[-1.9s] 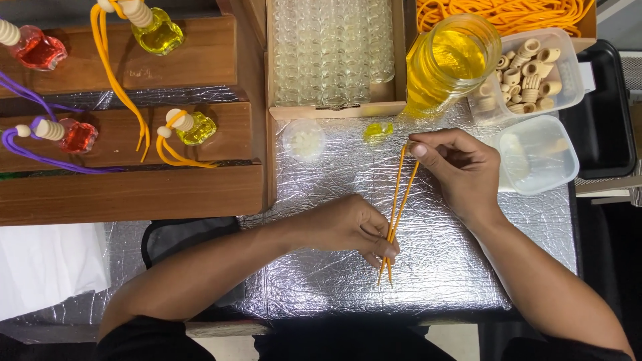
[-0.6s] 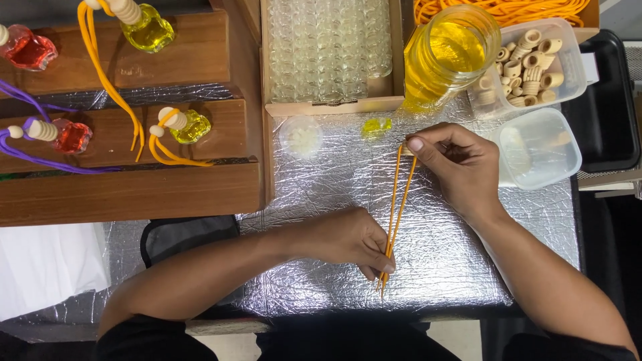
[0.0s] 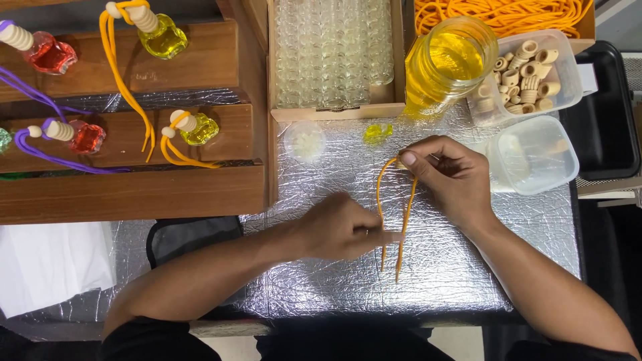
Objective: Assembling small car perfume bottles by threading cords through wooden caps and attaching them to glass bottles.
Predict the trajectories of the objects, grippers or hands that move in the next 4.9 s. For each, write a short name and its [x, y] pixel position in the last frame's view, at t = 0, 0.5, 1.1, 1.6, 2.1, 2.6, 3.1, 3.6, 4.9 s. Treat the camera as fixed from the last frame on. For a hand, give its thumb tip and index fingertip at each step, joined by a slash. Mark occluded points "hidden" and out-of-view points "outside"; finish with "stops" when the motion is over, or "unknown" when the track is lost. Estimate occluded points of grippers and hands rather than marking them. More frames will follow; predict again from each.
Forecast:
orange cord: [408, 206] [404, 208] [404, 208] [398, 216] [387, 197] [402, 204] [401, 205] [404, 205] [399, 212]
wooden cap: [403, 162] [389, 171] [390, 170] [383, 191] [403, 162] [405, 155] [406, 152] [404, 154] [387, 170]
left hand: [393, 234]/[363, 248] [376, 178]/[384, 167] [375, 180]/[386, 164] [370, 171]/[387, 159] [386, 193]/[405, 186] [396, 265]/[398, 262] [388, 283]/[389, 276] [403, 267]/[378, 286] [373, 176]/[382, 169]
right hand: [405, 155]/[405, 154] [392, 163]/[390, 163] [396, 162]/[393, 160] [382, 186]/[380, 183] [409, 156]/[407, 152] [408, 147]/[409, 148] [409, 144]/[410, 142] [406, 146]/[405, 143] [390, 166]/[389, 160]

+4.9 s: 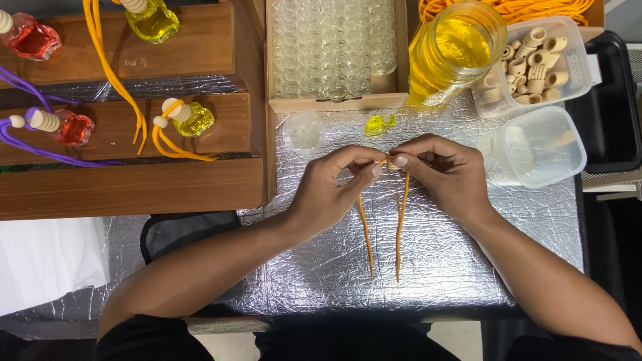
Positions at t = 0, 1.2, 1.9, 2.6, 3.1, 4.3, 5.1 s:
orange cord: [403, 206] [400, 199] [402, 201] [399, 187] [398, 189] [401, 187] [407, 189]
wooden cap: [391, 162] [405, 151] [407, 142] [416, 138] [409, 140] [404, 150] [397, 155]
small glass bottle of yellow perfume: [378, 125] [378, 125] [378, 125] [378, 125] [378, 125] [392, 168] [385, 169]
left hand: [377, 168]/[386, 161] [401, 216]/[406, 219] [393, 278]/[394, 273] [393, 192]/[382, 189] [364, 162]/[389, 142] [391, 188]/[384, 181] [387, 172]/[391, 161]
right hand: [394, 158]/[393, 152] [411, 144]/[412, 143] [411, 133]/[413, 132] [423, 129]/[425, 122] [417, 133]/[419, 126] [410, 142]/[411, 138] [398, 161]/[399, 146]

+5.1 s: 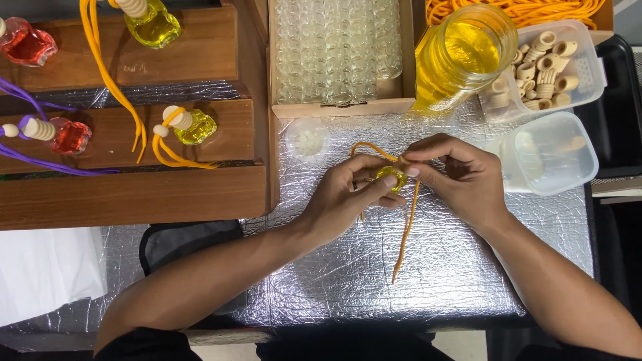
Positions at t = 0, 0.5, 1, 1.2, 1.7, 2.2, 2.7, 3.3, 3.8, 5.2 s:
left hand: [394, 182]/[397, 170] [380, 167]/[393, 160] [382, 169]/[402, 172] [388, 178]/[403, 171] [396, 186]/[399, 165] [387, 182]/[387, 161] [396, 191]/[386, 166] [387, 179]/[381, 160] [395, 187]/[395, 168] [392, 184]/[411, 185]
right hand: [404, 170]/[406, 155] [404, 170]/[405, 153] [409, 170]/[407, 154] [409, 172]/[413, 155] [404, 170]/[408, 155] [402, 168]/[404, 152] [402, 168]/[405, 148] [407, 165]/[413, 143] [404, 170]/[410, 147] [414, 170]/[398, 159]

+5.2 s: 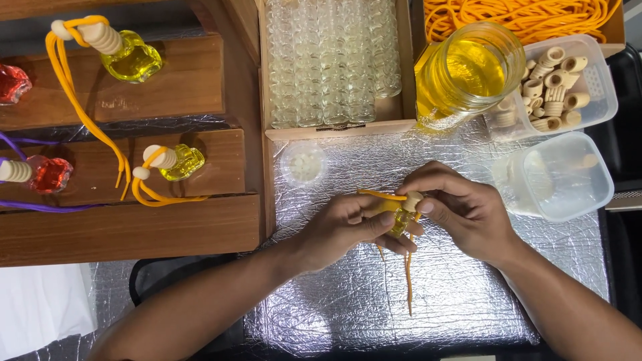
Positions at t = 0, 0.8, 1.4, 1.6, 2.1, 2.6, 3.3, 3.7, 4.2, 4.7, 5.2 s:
orange cord: [411, 236] [414, 230] [415, 230] [415, 229] [421, 234] [424, 237] [410, 219] [395, 226] [396, 221] stops
wooden cap: [412, 202] [409, 198] [413, 199] [416, 201] [415, 205] [412, 204] [391, 195] [396, 198] [392, 174] [400, 175] [400, 175]
small glass bottle of yellow perfume: [399, 220] [391, 208] [397, 212] [398, 213] [396, 215] [391, 214] [380, 197] [384, 198] [385, 173] [391, 180] [391, 180]
left hand: [396, 219]/[416, 216] [398, 229]/[385, 199] [390, 211]/[408, 210] [390, 216]/[407, 206] [395, 223]/[407, 209] [393, 221]/[403, 209] [368, 189]/[387, 182] [376, 193]/[385, 179] [371, 201]/[376, 180] [382, 275]/[396, 286] [384, 229]/[394, 245]
right hand: [419, 201]/[401, 188] [407, 205]/[400, 190] [415, 202]/[402, 188] [416, 206]/[404, 190] [413, 208]/[403, 192] [410, 210]/[402, 197] [431, 196]/[410, 181] [394, 213]/[388, 175] [398, 192]/[394, 153] [426, 197]/[416, 190] [408, 224]/[399, 207]

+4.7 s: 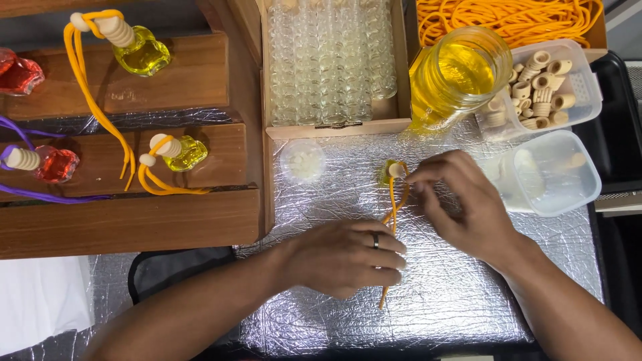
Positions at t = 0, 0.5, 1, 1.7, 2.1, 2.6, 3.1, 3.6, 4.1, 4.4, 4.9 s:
orange cord: [394, 214] [392, 213] [377, 190] [403, 186] [393, 195] [390, 198] [388, 199] [389, 199] [389, 200] [397, 203] [392, 200]
left hand: [379, 268]/[392, 279] [380, 222]/[391, 236] [366, 186]/[381, 170] [365, 191]/[380, 196] [377, 198]/[383, 191] [382, 201]/[387, 196] [380, 201]/[385, 194] [383, 208]/[387, 205] [385, 215]/[389, 212] [384, 210]/[399, 208] [383, 207]/[391, 206]
right hand: [421, 190]/[411, 183] [404, 218]/[395, 202] [379, 239]/[382, 230] [413, 194]/[415, 197] [403, 199]/[406, 202] [394, 203]/[397, 205] [396, 205]/[395, 208] [397, 203]/[391, 197] [393, 206]/[393, 207] [406, 202]/[407, 208] [409, 195]/[404, 195]

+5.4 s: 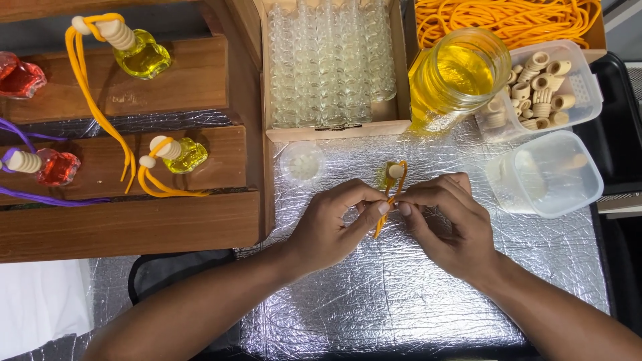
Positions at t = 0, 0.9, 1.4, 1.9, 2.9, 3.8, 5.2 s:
left hand: [381, 209]/[388, 208] [381, 212]/[388, 209] [381, 213]/[390, 211] [383, 214]/[395, 210] [384, 214]/[392, 209] [389, 231]/[395, 224] [388, 226]/[392, 224]
right hand: [402, 201]/[396, 199] [396, 206]/[390, 198] [400, 204]/[395, 200] [405, 202]/[403, 203] [419, 199]/[415, 200] [526, 104]/[516, 90] [448, 242]/[451, 225]

